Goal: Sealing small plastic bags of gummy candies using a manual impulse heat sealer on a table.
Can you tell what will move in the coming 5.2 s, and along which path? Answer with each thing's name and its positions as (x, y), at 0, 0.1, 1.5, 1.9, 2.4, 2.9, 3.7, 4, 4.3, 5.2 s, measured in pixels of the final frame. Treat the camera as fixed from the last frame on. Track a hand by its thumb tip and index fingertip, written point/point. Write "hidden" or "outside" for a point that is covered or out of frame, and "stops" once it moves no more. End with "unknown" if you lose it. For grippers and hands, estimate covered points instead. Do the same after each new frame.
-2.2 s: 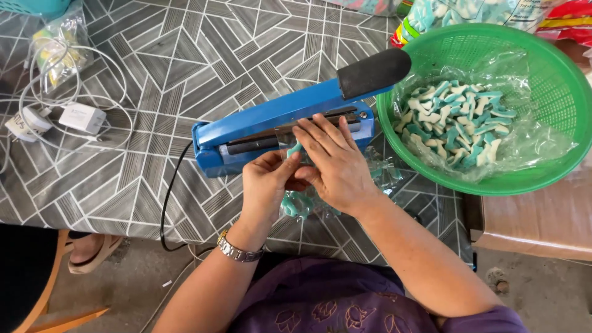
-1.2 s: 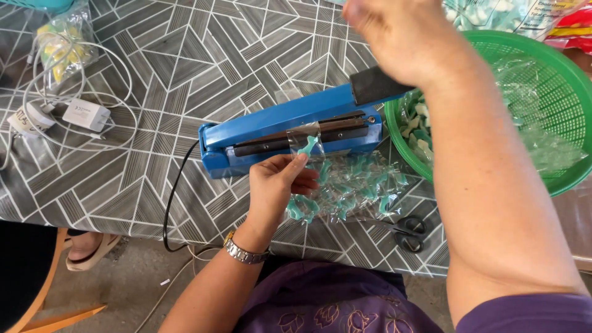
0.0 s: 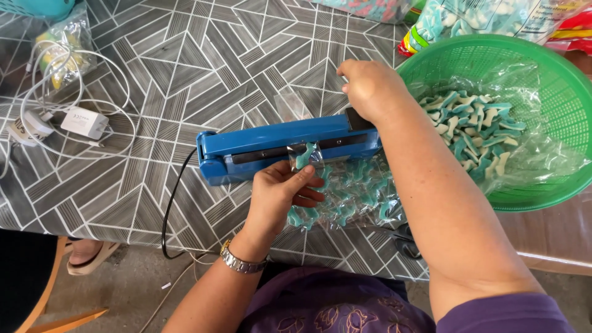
blue impulse heat sealer: (290, 142) (291, 142) (290, 143) (291, 139) (295, 131) stops
right hand: (347, 86)/(342, 72) (348, 88)/(340, 78) (345, 82)/(349, 92) (346, 75)/(354, 82) (417, 47)/(399, 47) (305, 194)/(316, 133) (288, 196)/(291, 137) (303, 192)/(307, 134) (327, 128)/(329, 121) (317, 130)/(320, 130)

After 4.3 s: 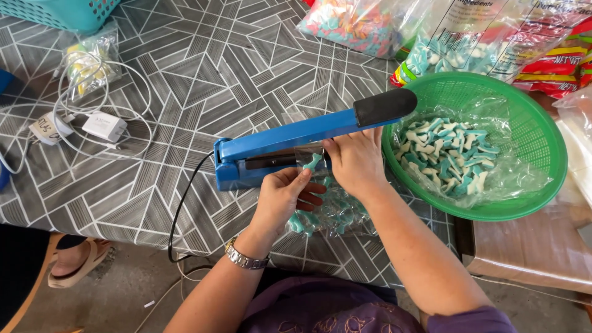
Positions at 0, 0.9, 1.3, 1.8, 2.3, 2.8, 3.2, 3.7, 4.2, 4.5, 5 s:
blue impulse heat sealer: (299, 141) (299, 141) (299, 141) (299, 141) (299, 141) (298, 142) (298, 150) stops
left hand: (313, 169)/(318, 178) (312, 165)/(317, 175) (312, 164)/(317, 174) (311, 170)/(317, 177) (313, 173)/(319, 181) (314, 177)/(322, 192) (312, 177)/(318, 184) (313, 177)/(319, 186) (318, 178)/(316, 182) (319, 178)/(317, 183) (318, 184)/(315, 183)
right hand: (329, 142)/(330, 136) (321, 142)/(323, 142) (325, 139)/(334, 143) (325, 142)/(336, 145) (312, 167)/(317, 144) (341, 67)/(344, 62) (340, 86)/(349, 90) (340, 86)/(349, 94) (341, 96)/(345, 109) (342, 97)/(345, 110) (343, 101)/(346, 113)

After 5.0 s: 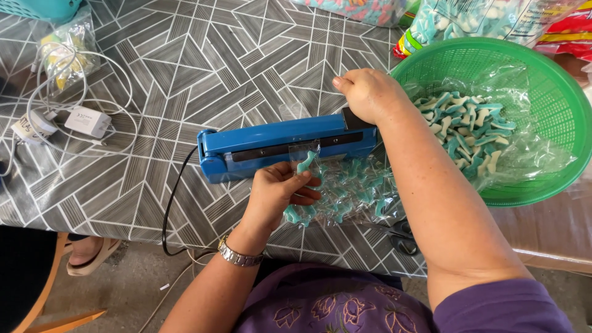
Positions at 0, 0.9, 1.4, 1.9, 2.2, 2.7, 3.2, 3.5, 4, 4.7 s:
blue impulse heat sealer: (289, 139) (291, 130) stops
wrapped blue gummy candy: (306, 161) (306, 160) (309, 159) (308, 158) (307, 162) (303, 165) (310, 158) (311, 158) (311, 158) (314, 152)
left hand: (311, 174)/(310, 172) (312, 170)/(313, 172) (309, 166)/(313, 170) (307, 165)/(310, 170) (308, 163)/(310, 170) (310, 163)/(312, 171) (306, 164)/(312, 170) (307, 166)/(313, 170) (308, 165)/(314, 170) (306, 155)/(318, 166)
right hand: (337, 79)/(342, 93) (357, 42)/(360, 67) (328, 155)/(357, 111) (301, 185)/(313, 126) (287, 190)/(298, 132) (283, 188)/(289, 136) (308, 172)/(321, 129) (329, 135)/(328, 126) (328, 135)/(324, 133) (316, 138)/(322, 133)

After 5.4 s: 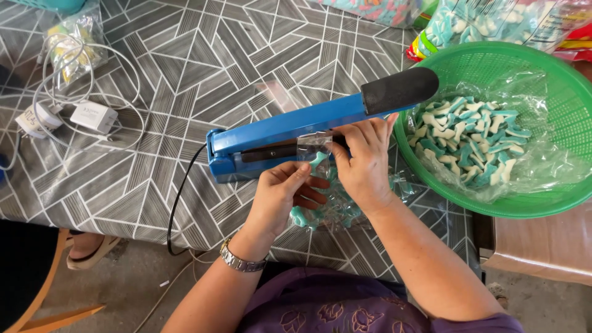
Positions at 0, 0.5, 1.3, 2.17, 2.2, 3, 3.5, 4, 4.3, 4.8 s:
clear plastic sleeve: (312, 144) (313, 152) (325, 161) (325, 163) (325, 164) (326, 174) (339, 172) (343, 182) (342, 182) (344, 193)
wrapped blue gummy candy: (318, 161) (322, 167) (346, 210) (342, 239) stops
blue and white gummy candy: hidden hidden hidden hidden hidden hidden hidden (380, 148) (361, 163) (347, 181)
left hand: (311, 165)/(320, 170) (318, 174)/(324, 176) (318, 182)/(300, 160) (328, 196)/(290, 155) (328, 195)/(288, 154) (321, 174)/(325, 176) (332, 179)/(338, 167) (344, 188)/(350, 173) (343, 191)/(351, 178) (347, 195)/(354, 189)
right hand: (325, 138)/(334, 133) (328, 146)/(327, 144) (332, 211)/(332, 206) (341, 208)/(339, 214) (342, 209)/(340, 216) (489, 137)/(487, 136) (476, 147)/(483, 141) (380, 152)/(382, 137) (360, 170)/(362, 150) (356, 189)/(348, 174)

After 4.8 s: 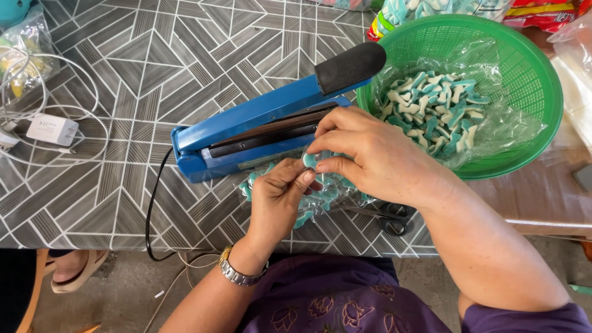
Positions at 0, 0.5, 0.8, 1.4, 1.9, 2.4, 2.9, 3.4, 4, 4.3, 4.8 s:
clear plastic sleeve: (310, 173) (313, 181) (319, 187) (339, 180) (337, 158) (320, 181) (296, 157) (289, 154) (294, 158) (280, 157) (278, 184)
blue and white gummy candy: (310, 161) (312, 174) (316, 178) (331, 195) (325, 187) (323, 194) (312, 190) (310, 192) (311, 195) (309, 190) (312, 190)
left hand: (313, 175)/(321, 169) (317, 178)/(320, 170) (323, 188)/(321, 170) (327, 224)/(327, 204) (335, 206)/(327, 193) (314, 185)/(314, 178) (298, 182)/(287, 169) (301, 187)/(297, 187) (301, 188)/(285, 157) (293, 183)/(272, 155) (303, 200)/(286, 168)
right hand: (319, 167)/(310, 153) (321, 173)/(323, 174) (327, 179)/(324, 178) (353, 157)/(363, 163) (325, 182)/(325, 174) (322, 175)/(323, 165) (315, 183)/(316, 181) (312, 181)/(314, 182) (309, 184)/(319, 169) (308, 203)/(316, 176) (315, 200)/(326, 167)

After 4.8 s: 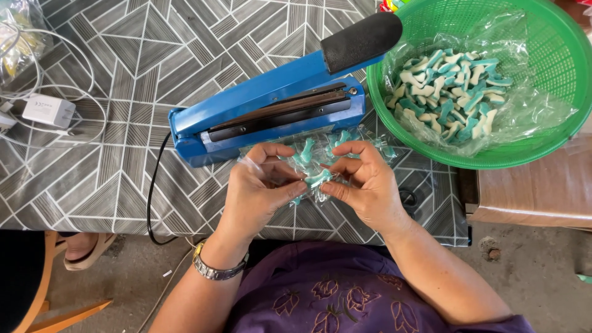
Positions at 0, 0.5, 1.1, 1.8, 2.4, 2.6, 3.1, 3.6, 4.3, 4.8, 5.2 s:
blue impulse heat sealer: (273, 93) (273, 93) (273, 93) (273, 93) (273, 93) (273, 93) (273, 93) (266, 106) (267, 112) stops
clear plastic sleeve: (282, 170) (307, 180) (294, 157) (315, 143) (280, 119) (280, 119) (286, 119) (287, 123) (288, 125) stops
blue and white gummy candy: (318, 178) (318, 190) (314, 186) (310, 156) (277, 135) (281, 132) (287, 126) stops
left hand: (309, 188)/(291, 154) (300, 194)/(297, 162) (297, 193)/(277, 133) (302, 174)/(284, 144) (289, 139)/(293, 146) (287, 138)/(290, 149) (286, 132)/(295, 146) (284, 129)/(294, 139) (284, 130)/(294, 140) (300, 149)/(297, 143) (297, 147)/(296, 145)
right hand: (321, 188)/(333, 153) (318, 200)/(316, 165) (310, 187)/(312, 182) (323, 163)/(325, 153) (280, 151)/(274, 122) (284, 163)/(274, 106) (363, 119)/(388, 160) (306, 12)/(330, 0) (310, 32)/(326, 21) (313, 37)/(323, 47) (313, 40)/(326, 62)

